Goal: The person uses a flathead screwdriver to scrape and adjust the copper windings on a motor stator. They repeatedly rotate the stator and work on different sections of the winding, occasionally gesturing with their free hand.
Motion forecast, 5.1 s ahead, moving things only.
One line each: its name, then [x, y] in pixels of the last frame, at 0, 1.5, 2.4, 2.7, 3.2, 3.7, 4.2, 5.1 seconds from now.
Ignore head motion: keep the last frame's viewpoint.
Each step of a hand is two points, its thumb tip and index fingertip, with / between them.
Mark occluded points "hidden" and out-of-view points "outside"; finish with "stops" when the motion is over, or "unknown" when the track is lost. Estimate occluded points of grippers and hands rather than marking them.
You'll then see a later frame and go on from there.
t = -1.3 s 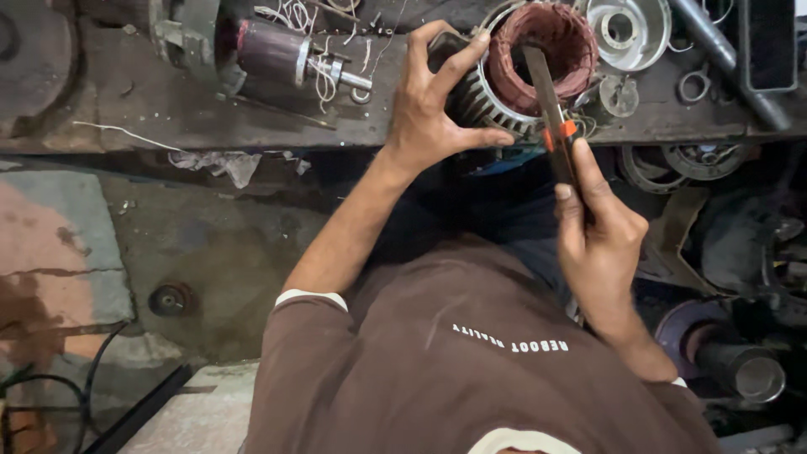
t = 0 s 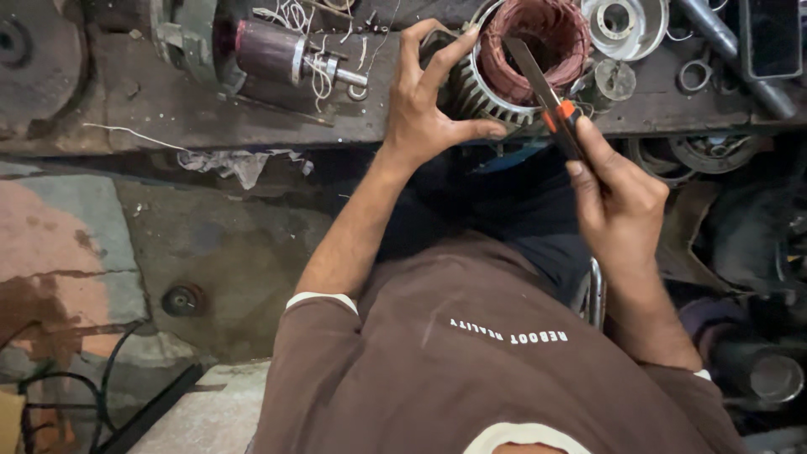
orange and black utility knife: [560, 117] [576, 134] [558, 156] [557, 151] [553, 133] [579, 184] stops
finned motor stator with copper windings: [527, 58] [534, 54] [524, 60] [525, 61] [528, 57] [538, 43] [547, 56] [552, 53]
left hand: [506, 134]/[472, 32] [502, 144]/[423, 0] [493, 142]/[447, 9] [493, 146]/[447, 12] [493, 139]/[447, 7] [518, 101]/[530, 71] [527, 97]/[530, 79] [544, 87]/[546, 72]
right hand: [575, 159]/[589, 122] [593, 177]/[604, 125] [578, 186]/[587, 144] [577, 185]/[586, 144] [581, 170]/[579, 126] [582, 219]/[601, 180] [578, 218]/[598, 184] [576, 216]/[599, 184]

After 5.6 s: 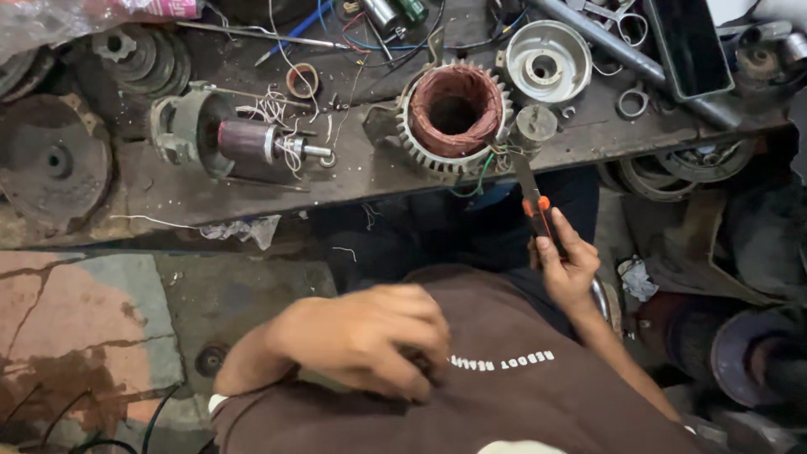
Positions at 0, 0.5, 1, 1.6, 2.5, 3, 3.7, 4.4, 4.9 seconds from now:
orange and black utility knife: [537, 207] [532, 213] [516, 210] [497, 187] [507, 183] [511, 188] [517, 189] [527, 189] [489, 166]
finned motor stator with copper windings: [453, 116] [453, 116] [469, 117] [466, 120] [464, 117] [455, 111] stops
left hand: [396, 414]/[419, 402] [455, 176]/[426, 123] [464, 181]/[426, 130] [461, 181]/[422, 128] [460, 178]/[421, 127] [452, 172]/[409, 121] [453, 173]/[410, 122] [448, 173]/[403, 122] [440, 174]/[377, 101]
right hand: [541, 238]/[552, 208] [538, 243]/[550, 213] [521, 238]/[534, 209] [503, 227]/[510, 192] [519, 221]/[525, 189] [526, 226]/[528, 194] [534, 226]/[535, 196] [539, 220]/[538, 192] [506, 203]/[504, 171]

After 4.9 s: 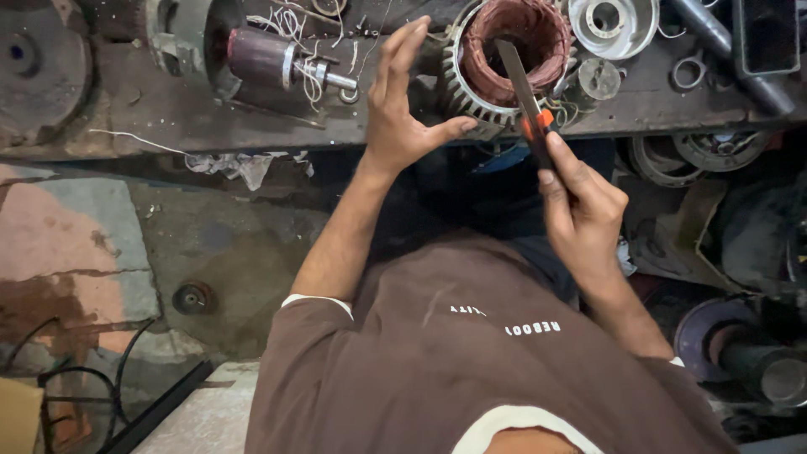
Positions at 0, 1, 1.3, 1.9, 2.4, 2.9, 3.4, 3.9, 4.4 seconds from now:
orange and black utility knife: [537, 125] [562, 120] [562, 111] [556, 121] [560, 125] [616, 119] [553, 113] [536, 121] [548, 117]
finned motor stator with copper windings: [509, 58] [523, 49] [525, 49] [522, 55] [525, 51] stops
left hand: [478, 128]/[423, 29] [495, 125]/[441, 38] [493, 127]/[442, 38] [493, 130]/[447, 48] stops
right hand: [547, 169]/[555, 133] [566, 171]/[580, 126] [573, 167]/[584, 123] [573, 169]/[578, 126] [566, 172]/[588, 129] [595, 169]/[626, 130] [539, 164]/[578, 108] [534, 170]/[563, 123] [544, 165]/[571, 117]

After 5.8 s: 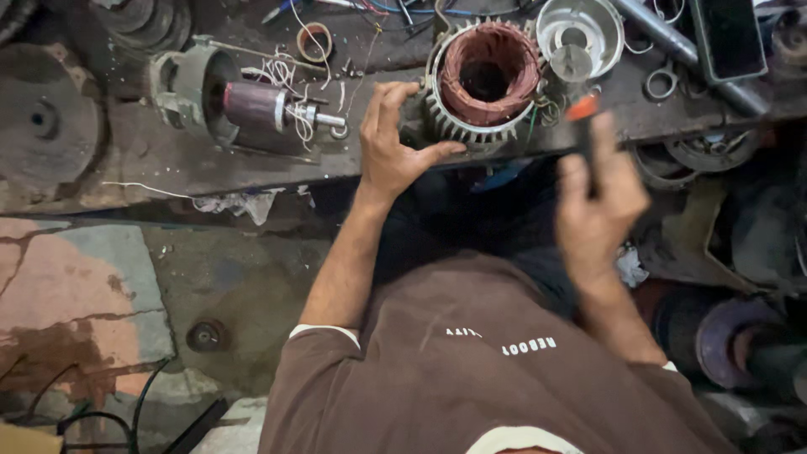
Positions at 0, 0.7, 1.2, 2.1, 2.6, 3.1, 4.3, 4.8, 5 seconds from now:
orange and black utility knife: [583, 112] [527, 151] [484, 176] [517, 137] [519, 154] [515, 152] [528, 138] [546, 122] [561, 130]
left hand: [464, 150]/[413, 87] [466, 152]/[415, 87] [462, 151]/[413, 88] [446, 132]/[408, 94] [447, 135]/[407, 95] [447, 137]/[407, 97] [446, 135]/[407, 98] [456, 137]/[408, 112] [456, 143]/[404, 122]
right hand: [569, 160]/[601, 122] [537, 189]/[545, 146] [502, 202]/[493, 162] [515, 181]/[529, 141] [509, 202]/[525, 165] [510, 199]/[522, 163] [532, 181]/[545, 140] [547, 164]/[570, 120] [547, 176]/[580, 129]

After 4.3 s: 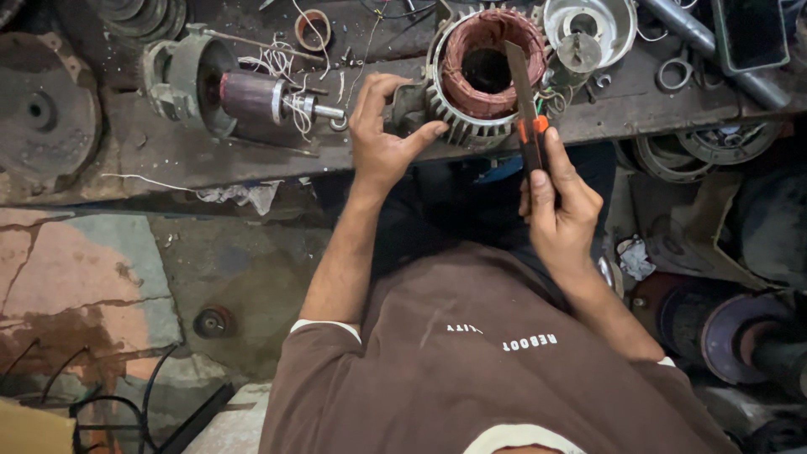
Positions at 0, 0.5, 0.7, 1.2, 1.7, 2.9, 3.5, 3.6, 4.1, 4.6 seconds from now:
orange and black utility knife: [532, 127] [551, 110] [567, 119] [545, 122] [542, 122] [535, 133] [539, 118] [539, 120] [536, 132] [539, 108]
left hand: [448, 125]/[407, 87] [458, 127]/[408, 101] [458, 133]/[405, 111] [460, 137]/[409, 113] [462, 140]/[410, 114] [464, 140]/[412, 113] [464, 141]/[411, 115] [464, 142]/[412, 116] [465, 144]/[414, 115] [469, 135]/[426, 119]
right hand: [537, 172]/[550, 129] [552, 154]/[576, 108] [552, 166]/[587, 118] [537, 166]/[567, 121] [533, 167]/[564, 119] [526, 177]/[557, 131] [534, 160]/[559, 112] [536, 161]/[561, 113] [529, 175]/[558, 129] [537, 152]/[557, 103]

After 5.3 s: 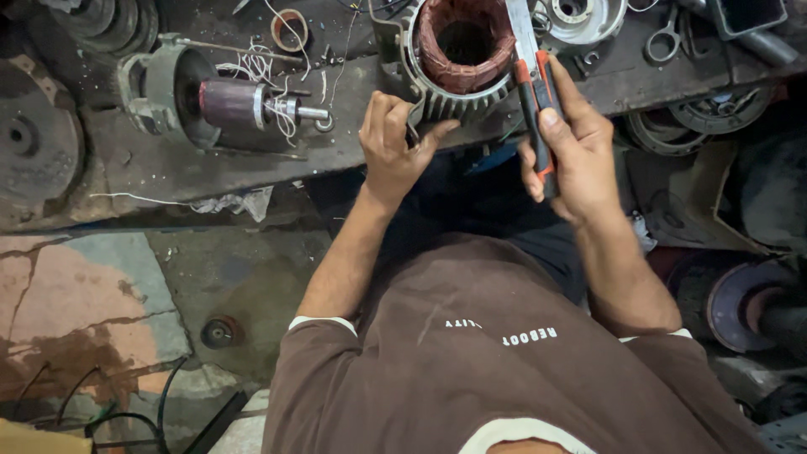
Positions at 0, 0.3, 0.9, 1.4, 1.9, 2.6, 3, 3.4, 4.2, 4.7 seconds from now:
orange and black utility knife: [532, 71] [532, 69] [589, 110] [539, 148] [540, 121] [551, 128] [537, 111] stops
finned motor stator with copper windings: [462, 49] [460, 50] [459, 35] [454, 36] [457, 36] [454, 30] [464, 32] stops
left hand: [455, 121]/[412, 105] [455, 120]/[412, 107] [457, 124]/[401, 90] [470, 89]/[448, 48] [478, 92]/[451, 49] [506, 61]/[484, 20] [510, 70]/[495, 31] [507, 67]/[493, 31] [508, 68]/[492, 38] [504, 71]/[495, 37]
right hand: [544, 110]/[548, 57] [538, 113]/[552, 55] [573, 147]/[611, 103] [536, 186]/[561, 145] [538, 163]/[560, 119] [546, 169]/[571, 125] [535, 154]/[555, 108] [536, 156]/[554, 112] [536, 157]/[556, 113] [545, 151]/[558, 104]

